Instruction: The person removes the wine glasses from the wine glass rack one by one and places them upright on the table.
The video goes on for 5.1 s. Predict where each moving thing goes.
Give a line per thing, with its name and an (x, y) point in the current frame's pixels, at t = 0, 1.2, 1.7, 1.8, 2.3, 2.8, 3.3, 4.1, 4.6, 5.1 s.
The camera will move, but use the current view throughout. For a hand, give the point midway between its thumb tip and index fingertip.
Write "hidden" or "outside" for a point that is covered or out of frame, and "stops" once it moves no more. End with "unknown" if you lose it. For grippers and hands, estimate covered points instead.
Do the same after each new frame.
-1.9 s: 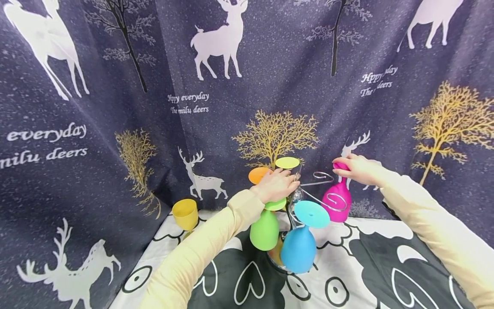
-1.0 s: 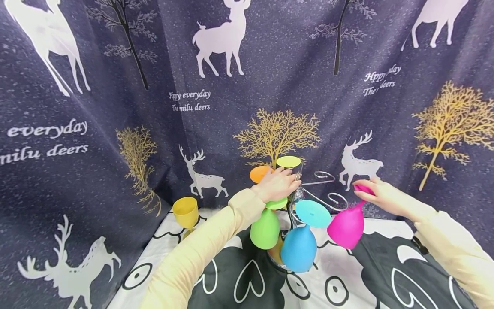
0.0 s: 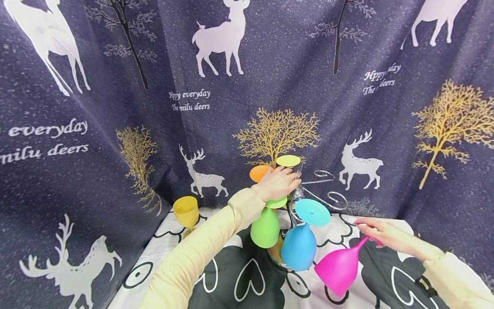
pink plastic wine glass: (342, 264) (328, 277) (323, 279) (322, 278) (318, 276) (318, 270) (324, 265) (328, 264) (327, 264) (321, 270)
left hand: (300, 178) (293, 176) (291, 177) (292, 178) (309, 203) (325, 254) (326, 289) (330, 287) (328, 284) (321, 289)
right hand: (357, 227) (347, 239) (344, 242) (343, 241) (339, 244) (337, 240) (338, 237) (338, 240) stops

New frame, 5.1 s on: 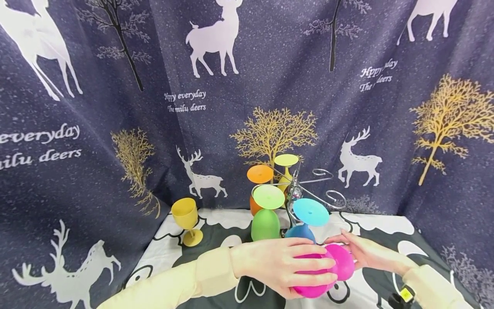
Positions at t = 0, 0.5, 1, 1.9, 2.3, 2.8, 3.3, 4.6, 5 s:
pink plastic wine glass: (319, 271) (303, 279) (301, 289) (286, 292) (272, 291) (258, 280) (239, 260) (220, 224) (216, 222)
left hand: (320, 290) (308, 297) (303, 307) (290, 305) (278, 303) (261, 289) (240, 265) (221, 219) (218, 213)
right hand: (335, 240) (344, 223) (344, 191) (317, 181) (313, 184) (314, 185) (316, 191) (317, 188) unknown

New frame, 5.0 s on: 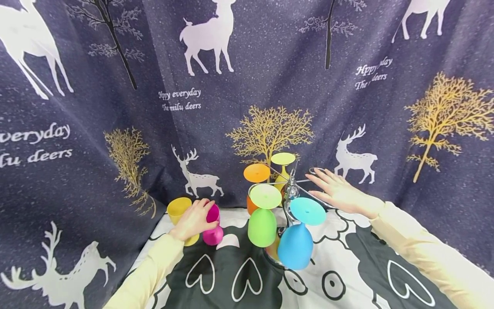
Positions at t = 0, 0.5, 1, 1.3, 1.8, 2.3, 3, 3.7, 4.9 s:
left hand: (215, 213) (214, 211) (213, 210) (212, 207) (211, 207) (216, 200) (225, 181) (264, 167) (290, 174)

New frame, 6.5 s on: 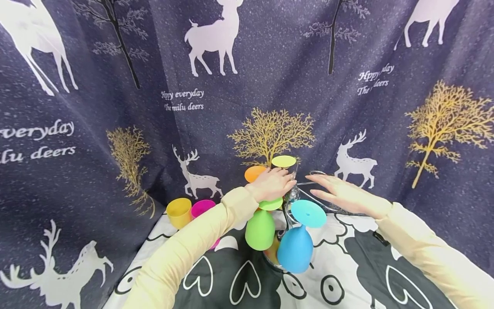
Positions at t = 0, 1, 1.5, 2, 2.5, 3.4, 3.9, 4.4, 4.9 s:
blue plastic wine glass: (297, 240) (297, 240) (297, 240) (297, 242) (297, 243) (298, 240) (293, 239) (287, 233) (289, 226)
right hand: (310, 184) (297, 214) (294, 222) (292, 218) (292, 218) (294, 210) (287, 209) (282, 198) (281, 190)

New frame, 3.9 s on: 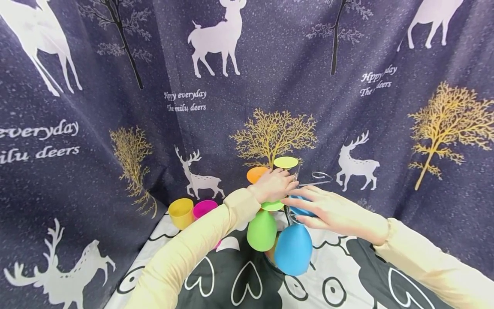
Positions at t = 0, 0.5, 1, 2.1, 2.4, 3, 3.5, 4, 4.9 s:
blue plastic wine glass: (295, 240) (290, 234) (292, 227) (306, 227) (309, 230) (311, 233) (311, 235) (312, 237) (315, 240)
right hand: (290, 210) (284, 199) (284, 191) (301, 193) (306, 195) (311, 196) (317, 198) (321, 200) (334, 203)

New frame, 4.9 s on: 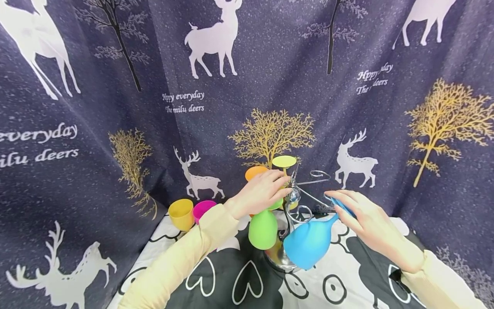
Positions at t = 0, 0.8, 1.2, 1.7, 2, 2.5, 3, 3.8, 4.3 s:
blue plastic wine glass: (313, 238) (321, 246) (327, 251) (325, 254) (323, 251) (320, 251) (318, 253) (317, 260) (313, 263)
left hand: (290, 185) (305, 212) (317, 247) (320, 275) (320, 278) (322, 282) (323, 280) (322, 279) (317, 280)
right hand: (331, 201) (356, 207) (359, 214) (355, 220) (350, 222) (341, 227) (340, 233) (332, 244) (329, 246)

